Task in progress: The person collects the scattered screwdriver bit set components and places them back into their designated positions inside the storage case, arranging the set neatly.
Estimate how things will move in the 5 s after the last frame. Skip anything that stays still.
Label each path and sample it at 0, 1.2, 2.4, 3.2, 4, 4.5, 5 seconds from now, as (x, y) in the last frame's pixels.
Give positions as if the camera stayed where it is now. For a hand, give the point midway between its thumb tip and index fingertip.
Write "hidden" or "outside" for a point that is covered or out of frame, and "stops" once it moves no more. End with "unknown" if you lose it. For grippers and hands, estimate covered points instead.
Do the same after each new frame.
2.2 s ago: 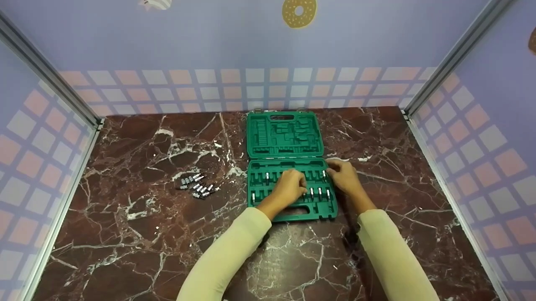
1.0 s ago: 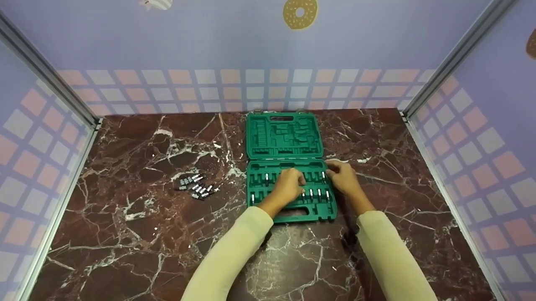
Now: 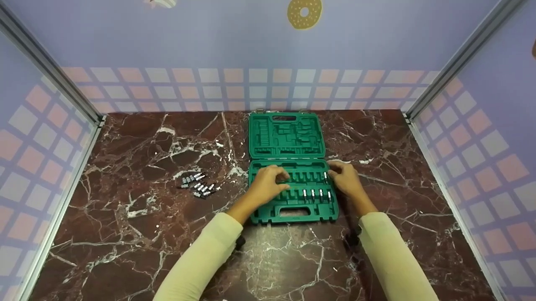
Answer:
chrome socket with black bit: (183, 186) (183, 186) (183, 186) (185, 187) (187, 188) (188, 186) (193, 183)
left hand: (287, 179) (233, 177) (184, 184) (186, 184) (187, 186) (186, 182) (192, 179)

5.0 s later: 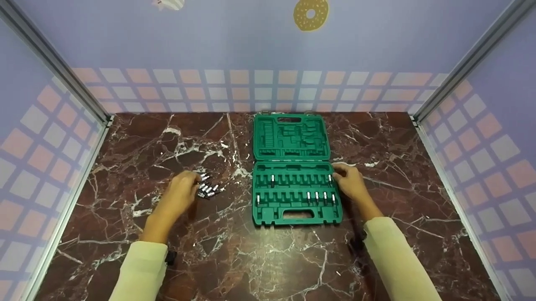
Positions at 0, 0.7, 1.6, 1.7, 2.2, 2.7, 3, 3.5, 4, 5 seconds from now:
chrome socket with black bit: (198, 184) (224, 180) (262, 182) (267, 184) (284, 185) (295, 189) (300, 192) (301, 196) stops
left hand: (197, 180) (223, 175) (262, 178) (267, 179) (285, 182) (295, 185) (299, 188) (301, 191) (301, 187) (299, 186)

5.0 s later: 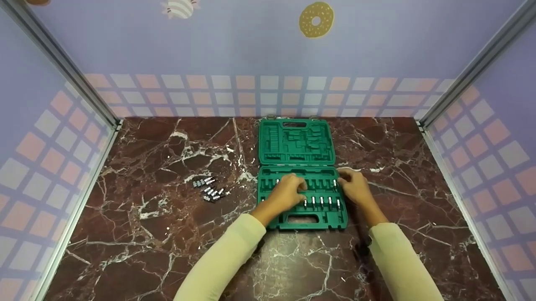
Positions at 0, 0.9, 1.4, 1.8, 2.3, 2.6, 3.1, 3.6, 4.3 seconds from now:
left hand: (304, 191) (267, 185) (241, 181) (220, 180) (201, 183) (196, 182) stops

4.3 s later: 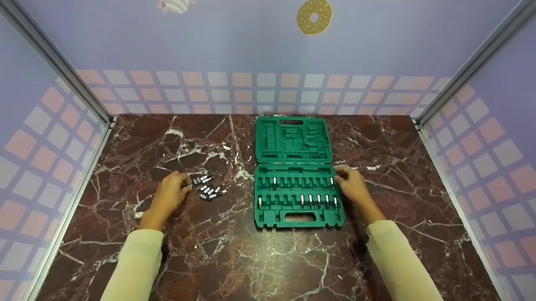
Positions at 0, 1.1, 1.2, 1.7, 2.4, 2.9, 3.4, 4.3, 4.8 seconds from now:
chrome socket with black bit: (189, 185) (216, 175) (220, 175) (243, 168) (272, 180) (286, 189) (293, 195) (294, 200) (294, 200)
left hand: (188, 182) (215, 173) (220, 172) (243, 167) (272, 177) (285, 186) (293, 191) stops

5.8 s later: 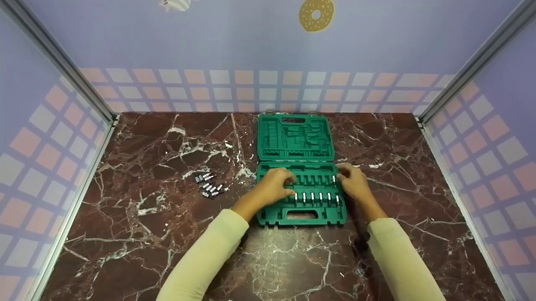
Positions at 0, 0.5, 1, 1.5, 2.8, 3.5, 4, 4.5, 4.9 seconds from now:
chrome socket with black bit: (199, 179) (199, 179) (199, 179) hidden (198, 179) (197, 180) (198, 179) (209, 176) (225, 176)
left hand: (293, 185) (272, 180) (249, 171) (217, 169) (196, 178) (195, 179) (195, 178) (208, 174) (224, 174)

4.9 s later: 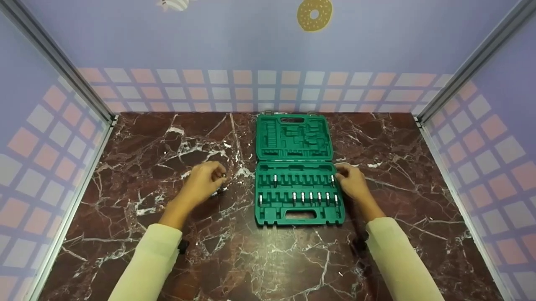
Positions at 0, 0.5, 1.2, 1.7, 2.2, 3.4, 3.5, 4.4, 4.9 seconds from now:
chrome socket with black bit: (224, 176) (247, 176) (271, 184) (284, 191) (287, 196) stops
left hand: (223, 174) (245, 174) (271, 182) (283, 189) (287, 191) (286, 188) (287, 188) (273, 183) (246, 176)

